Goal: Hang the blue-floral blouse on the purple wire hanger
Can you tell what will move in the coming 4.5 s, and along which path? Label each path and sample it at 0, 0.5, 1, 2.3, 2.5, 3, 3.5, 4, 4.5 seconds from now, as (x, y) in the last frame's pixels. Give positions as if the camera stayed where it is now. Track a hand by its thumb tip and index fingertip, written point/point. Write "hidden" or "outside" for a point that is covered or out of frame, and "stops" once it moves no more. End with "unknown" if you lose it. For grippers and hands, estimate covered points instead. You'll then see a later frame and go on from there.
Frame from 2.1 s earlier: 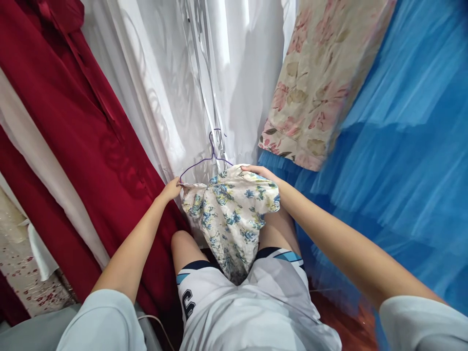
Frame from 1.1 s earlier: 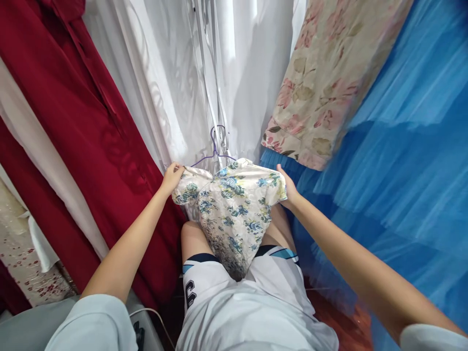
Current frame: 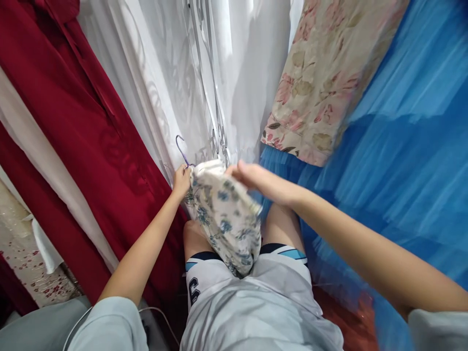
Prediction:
white blouse with blue floral print: (225, 214) (179, 253) (227, 201) (231, 209) (234, 214) (233, 202) (238, 210) (233, 209) (251, 204)
purple wire hanger: (195, 175) (187, 208) (217, 153) (228, 165) stops
left hand: (190, 169)/(192, 173) (224, 181)/(222, 177) (197, 198)/(203, 192) (217, 245)/(209, 234) (222, 241)/(208, 229) (248, 244)/(253, 243) (234, 196)/(234, 186) (192, 158)/(197, 162) (205, 204)/(209, 206)
right hand: (236, 162)/(234, 186) (233, 221)/(228, 179) (256, 176)/(259, 147) (237, 225)/(242, 232) (238, 231)/(243, 237) (246, 200)/(250, 210) (236, 168)/(239, 174) (237, 190)/(242, 196) (262, 204)/(268, 214)

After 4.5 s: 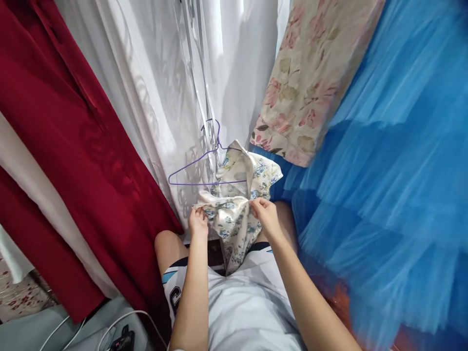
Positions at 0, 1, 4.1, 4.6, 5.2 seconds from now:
white blouse with blue floral print: (240, 203) (259, 243) hidden hidden (207, 210)
purple wire hanger: (218, 165) (218, 165) hidden hidden (201, 168)
left hand: (194, 203)/(198, 205) (244, 232)/(243, 240) unknown
right hand: (250, 202)/(255, 212) (260, 211)/(254, 212) (248, 231)/(234, 234) (243, 226)/(236, 229) (216, 226)/(220, 228)

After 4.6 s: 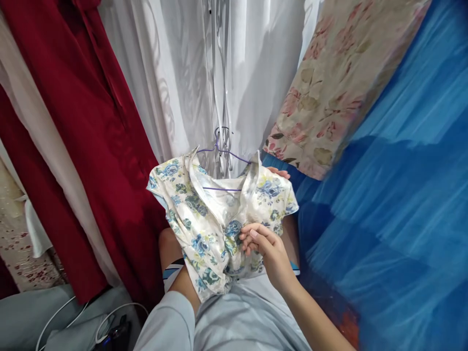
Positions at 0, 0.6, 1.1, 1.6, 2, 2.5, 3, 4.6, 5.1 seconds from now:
white blouse with blue floral print: hidden (213, 213) (219, 214) (218, 214) (221, 209) (224, 212) (224, 212) (230, 259) (262, 238)
right hand: (250, 233)/(242, 235) (221, 229)/(225, 232) (226, 232)/(228, 240) (226, 239)/(230, 247) (222, 178)/(225, 189) (221, 172)/(223, 178) (221, 176)/(224, 182) (233, 242)/(233, 235) (282, 191)/(291, 197)

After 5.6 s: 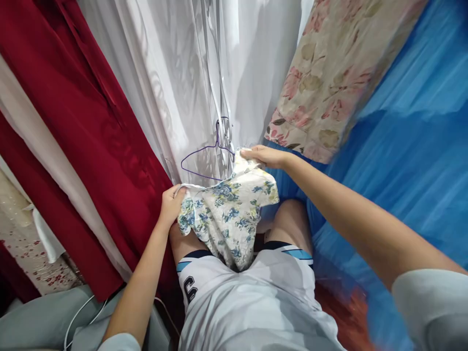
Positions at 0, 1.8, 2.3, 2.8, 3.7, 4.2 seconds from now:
white blouse with blue floral print: (230, 211) (227, 204) (178, 251) (232, 197) (232, 204) (238, 200)
purple wire hanger: (219, 162) (191, 155) (187, 203) (234, 149) (235, 161) (235, 161)
left hand: (187, 191)/(189, 195) (184, 162)/(184, 162) (226, 162)/(219, 161) (183, 184)/(193, 176) (226, 233)/(218, 226) (239, 235)/(235, 226)
right hand: (240, 152)/(248, 162) (247, 165)/(238, 170) (234, 206)/(229, 165) (262, 175)/(268, 145) (236, 226)/(237, 235) (243, 230)/(242, 239)

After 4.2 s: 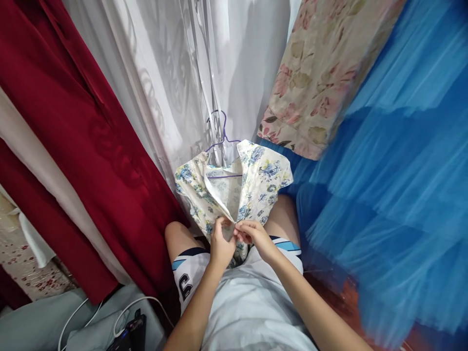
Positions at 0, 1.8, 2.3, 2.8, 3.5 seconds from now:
white blouse with blue floral print: (231, 198) (235, 201) (253, 212) (257, 233) (219, 206)
left hand: (232, 232)/(229, 223) (174, 179)/(186, 187) (250, 190)/(253, 197) unknown
right hand: (236, 227)/(235, 236) (228, 191)/(227, 199) (260, 214)/(263, 214) (252, 218)/(246, 213) (239, 176)/(237, 175)

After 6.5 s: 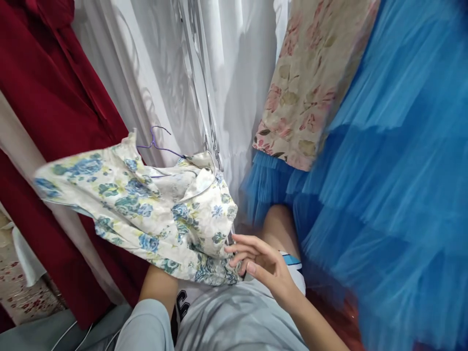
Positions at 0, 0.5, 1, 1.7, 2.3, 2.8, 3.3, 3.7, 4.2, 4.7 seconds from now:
white blouse with blue floral print: hidden hidden (216, 216) (224, 211) (226, 213) (223, 213) (228, 212) (224, 235) (232, 248) (263, 217)
right hand: (247, 263)/(235, 236) (248, 247)/(237, 243) (224, 230)/(229, 236) (231, 227)/(235, 237) (214, 169)/(219, 175) (216, 181)/(222, 187) (227, 198)/(232, 205) (247, 206)/(247, 212) (225, 225)/(229, 233) (286, 161)/(279, 173)

